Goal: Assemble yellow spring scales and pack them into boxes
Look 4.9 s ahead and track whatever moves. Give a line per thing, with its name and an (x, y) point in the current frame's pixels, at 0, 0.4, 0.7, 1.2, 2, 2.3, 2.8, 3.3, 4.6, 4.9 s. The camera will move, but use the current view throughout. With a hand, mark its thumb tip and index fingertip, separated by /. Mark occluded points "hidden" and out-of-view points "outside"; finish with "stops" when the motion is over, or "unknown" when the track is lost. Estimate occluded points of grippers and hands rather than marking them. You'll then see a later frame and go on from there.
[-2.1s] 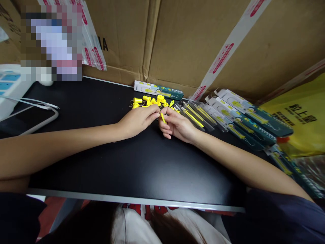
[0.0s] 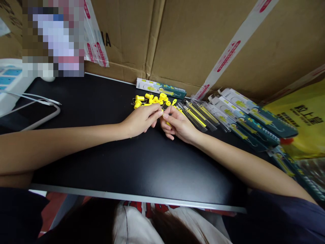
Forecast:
yellow spring plunger with hook: hidden (135, 133) (135, 132) (135, 132) (142, 133) (142, 134) (143, 133) (143, 131) (142, 131) (142, 125)
flat yellow adjuster piece: (167, 121) (166, 115) (167, 114) (171, 117) (166, 115) (168, 111) (170, 108) (170, 107) (171, 107) (170, 105)
clear plastic scale tube: hidden hidden hidden hidden hidden (204, 108) (210, 112) (211, 110) (194, 88) (192, 88)
left hand: (163, 113)/(158, 120) (162, 114)/(160, 117) (162, 114)/(159, 119) (162, 115)/(158, 123) (168, 118)/(162, 126) (165, 117)/(161, 125) (163, 115)/(160, 122) (164, 112)/(159, 119) (167, 113)/(160, 120) (160, 111)/(164, 115)
right hand: (162, 114)/(168, 116) (161, 116)/(169, 114) (163, 116)/(169, 113) (162, 121)/(170, 117) (170, 114)/(165, 112) (195, 99)/(198, 97) (201, 110)/(210, 107) (207, 107)/(215, 105) (202, 75)/(194, 84) (199, 78)/(192, 83)

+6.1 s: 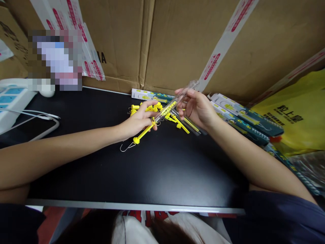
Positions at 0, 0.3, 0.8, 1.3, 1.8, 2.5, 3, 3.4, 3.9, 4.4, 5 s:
yellow spring plunger with hook: (145, 131) (147, 130) (158, 125) (174, 113) (172, 113) (170, 112) (173, 115) (173, 115) (170, 119) stops
flat yellow adjuster piece: (169, 108) (175, 107) (183, 100) (209, 80) (208, 81) (208, 84) (211, 89) (210, 91) (201, 98) (202, 100) (198, 96)
clear plastic scale tube: (176, 102) (183, 101) (191, 94) (221, 70) (218, 71) (193, 97) (190, 104) (190, 105) (183, 110) (184, 112) (182, 109)
left hand: (152, 125)/(159, 104) (161, 124)/(163, 97) (162, 120)/(161, 112) (166, 124)/(166, 132) (162, 127)/(158, 132) (158, 124)/(153, 129) (157, 126)/(152, 131) (156, 127)/(152, 131) (155, 130)/(151, 133) (155, 130)/(149, 135) (160, 131)/(159, 126)
right hand: (184, 91)/(175, 94) (165, 117)/(161, 115) (169, 111)/(166, 111) (191, 91)/(186, 94) (190, 91)/(185, 95) (169, 115)/(166, 113) (163, 118)/(167, 117) (161, 119)/(166, 119) (158, 122)/(163, 123) (159, 123)/(164, 126) (158, 120)/(164, 126)

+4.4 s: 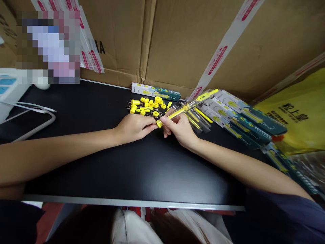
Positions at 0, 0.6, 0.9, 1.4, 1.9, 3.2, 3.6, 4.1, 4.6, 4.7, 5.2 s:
yellow spring plunger with hook: (172, 116) (171, 114) (172, 115) (156, 99) (154, 100) (144, 104) stops
flat yellow adjuster piece: (207, 95) (203, 91) (207, 99) (192, 76) (187, 83) (175, 96) (176, 100) (176, 101) (175, 100) (175, 100) (172, 104)
clear plastic scale tube: (186, 107) (184, 105) (187, 109) (168, 91) (166, 94) (155, 102) (159, 103) (158, 104) (157, 103) (157, 103) (157, 106)
left hand: (155, 127)/(149, 131) (160, 127)/(159, 122) (160, 125)/(161, 119) (152, 104)/(152, 109) (147, 102)/(145, 108) (135, 105)/(134, 112) stops
right hand: (160, 118)/(165, 122) (159, 116)/(165, 122) (158, 116)/(163, 122) (166, 110)/(164, 113) (171, 114)/(168, 111) (189, 96)/(190, 94) (185, 99)/(186, 97) (184, 103)/(186, 98) (183, 101)/(185, 99) (182, 101)/(185, 100) (178, 102)/(183, 105)

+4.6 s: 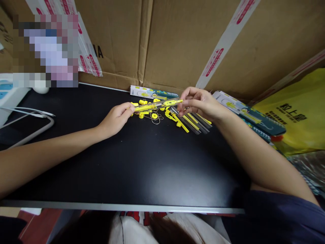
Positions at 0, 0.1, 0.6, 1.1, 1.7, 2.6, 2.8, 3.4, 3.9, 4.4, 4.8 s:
flat yellow adjuster piece: (173, 102) (173, 103) (170, 106) (171, 103) (168, 106) (169, 94) (167, 95) (169, 101) (170, 103) stops
clear plastic scale tube: (155, 106) (155, 106) (155, 108) (154, 105) (154, 107) (150, 100) (150, 101) (154, 105) stops
right hand: (180, 103)/(183, 101) (180, 104)/(183, 103) (176, 105)/(181, 108) (179, 101)/(182, 106) (177, 102)/(180, 108) (156, 105)/(154, 98) (158, 104)/(159, 98) (186, 106)/(190, 98) (185, 106)/(189, 99) (182, 108)/(187, 99) (182, 106)/(186, 100)

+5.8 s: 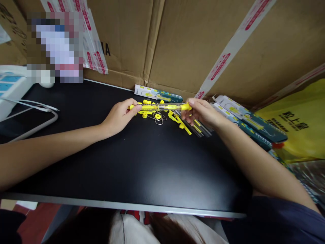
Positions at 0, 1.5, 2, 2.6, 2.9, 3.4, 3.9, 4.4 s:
yellow cylindrical end cap: (186, 106) (182, 111) (181, 108) (181, 107) (181, 109) (180, 109) (176, 108) (176, 109)
left hand: (141, 107)/(139, 112) (142, 109)/(140, 112) (141, 108)/(139, 110) (140, 107)/(138, 111) (141, 108)/(138, 111) (141, 109)/(139, 111) (138, 104)/(137, 101) (141, 106)/(139, 97)
right hand: (187, 101)/(188, 111) (186, 99)/(188, 119) (181, 104)/(183, 115) (183, 105)/(185, 109) (182, 103)/(184, 113) (182, 103)/(183, 112) (180, 104)/(181, 113) (179, 105)/(180, 113)

